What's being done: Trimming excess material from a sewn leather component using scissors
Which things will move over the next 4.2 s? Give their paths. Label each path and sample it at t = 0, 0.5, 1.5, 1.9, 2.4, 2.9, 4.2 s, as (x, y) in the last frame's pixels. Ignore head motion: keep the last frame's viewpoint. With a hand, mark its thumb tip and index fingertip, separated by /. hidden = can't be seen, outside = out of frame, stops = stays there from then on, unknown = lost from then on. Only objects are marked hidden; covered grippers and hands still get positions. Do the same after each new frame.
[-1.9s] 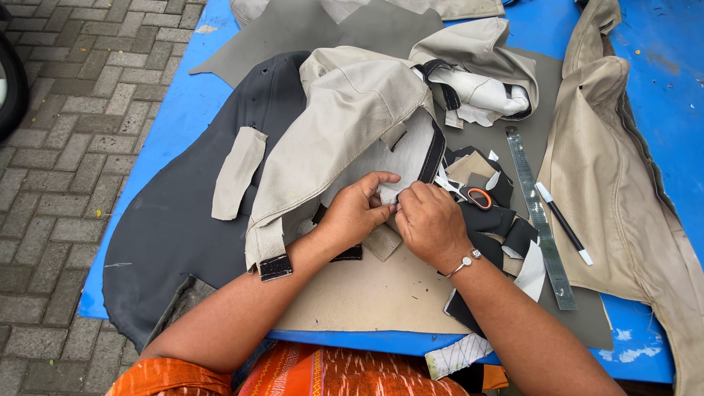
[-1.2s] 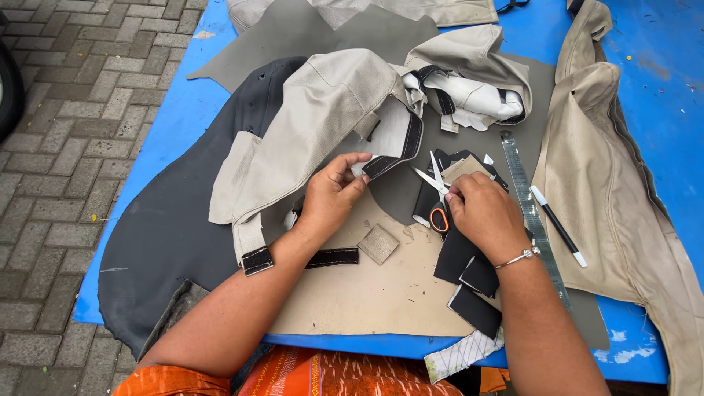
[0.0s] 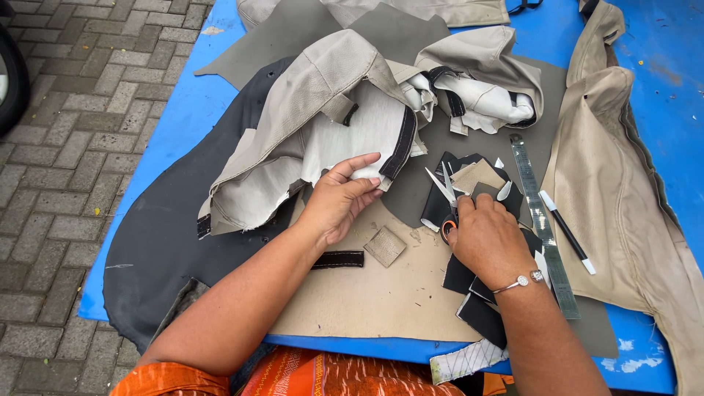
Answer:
light grey sewn leather cover with white lining and black strip: (321, 124) (316, 126) (314, 125) (319, 121) (323, 124) (320, 124) (309, 114)
scissors with black and orange handles: (452, 201) (451, 187) (400, 198) (404, 195) (410, 192) (409, 198) (449, 181)
left hand: (380, 182)/(377, 156) (375, 173)/(372, 149) (370, 164)/(359, 134) (387, 182)/(378, 152) (396, 189)/(388, 159) (395, 189)/(391, 161) (361, 165)/(355, 135)
right hand: (453, 231)/(464, 201) (456, 211)/(458, 183) (418, 209)/(389, 203) (415, 207)/(393, 195) (426, 200)/(393, 196) (421, 210)/(400, 201) (447, 201)/(457, 176)

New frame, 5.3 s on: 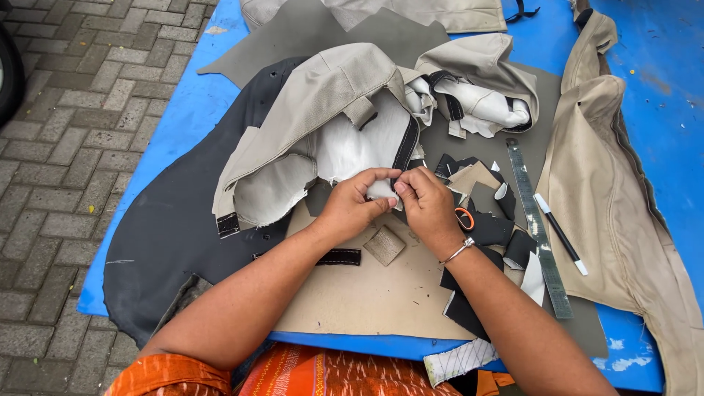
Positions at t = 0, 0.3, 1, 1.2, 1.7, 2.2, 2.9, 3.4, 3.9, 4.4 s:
light grey sewn leather cover with white lining and black strip: (324, 134) (325, 135) (324, 132) (323, 131) (321, 133) (320, 125) stops
scissors with black and orange handles: (453, 206) (453, 206) (453, 206) (453, 206) (453, 206) (435, 199) (431, 188) (401, 214) (406, 223) (406, 220)
left hand: (394, 199)/(398, 171) (393, 202)/(397, 175) (395, 197)/(383, 184) (389, 196)/(380, 185) (389, 196)/(383, 186) (383, 185)/(375, 176) (379, 182)/(372, 164) (379, 180)/(373, 162) (376, 190)/(373, 171) (375, 190)/(371, 171)
right hand: (400, 183)/(400, 187) (407, 174)/(404, 180) (396, 181)/(394, 184) (396, 181)/(394, 185) (396, 180)/(395, 187) (444, 196)/(447, 198) (449, 214)/(440, 190) (412, 240)/(395, 214) (406, 240)/(400, 231) (405, 241)/(400, 227)

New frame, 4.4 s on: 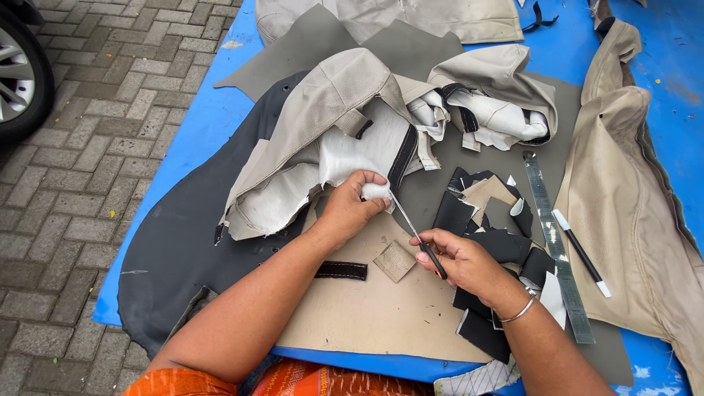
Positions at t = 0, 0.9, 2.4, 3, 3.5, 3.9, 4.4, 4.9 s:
left hand: (385, 203)/(382, 184) (393, 208)/(384, 176) (388, 203)/(381, 161) (387, 199)/(379, 159) (385, 202)/(375, 187) (388, 202)/(377, 185) stops
right hand: (416, 258)/(411, 242) (413, 253)/(411, 243) (424, 239)/(416, 236) (420, 233)/(410, 230) (417, 233)/(404, 234) (428, 225)/(408, 229) (407, 245)/(400, 233) (406, 250)/(410, 235)

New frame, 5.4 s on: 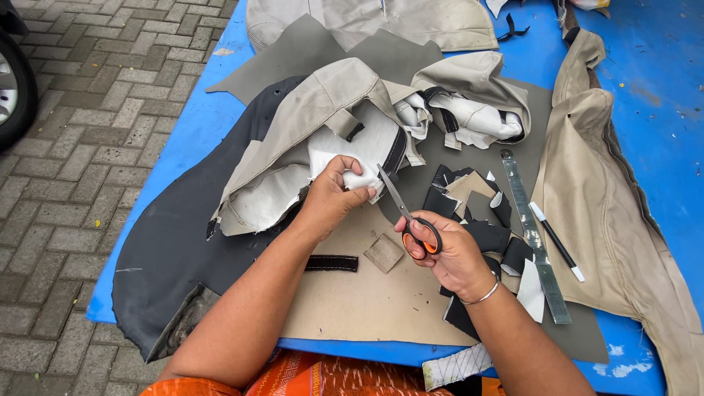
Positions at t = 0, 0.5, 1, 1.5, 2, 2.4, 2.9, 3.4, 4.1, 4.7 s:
scissors with black and orange handles: (407, 215) (422, 202) (420, 212) (435, 211) (435, 211) (435, 211) (435, 211) (411, 210) stops
left hand: (374, 193)/(360, 173) (372, 198)/(370, 179) (375, 198)/(371, 178) (375, 196)/(371, 171) (378, 199)/(373, 176) (381, 199)/(377, 179) (384, 199)/(378, 187) (383, 201)/(389, 186) (377, 184)/(378, 162) (376, 183)/(373, 160)
right hand: (412, 222)/(399, 224) (413, 226)/(423, 205) (425, 238)/(432, 212) (400, 206)/(412, 194) (387, 181)/(387, 180) (388, 180)/(389, 183) (396, 172)/(393, 178) (435, 222)/(437, 199) (444, 236)/(437, 200) (434, 232)/(421, 220)

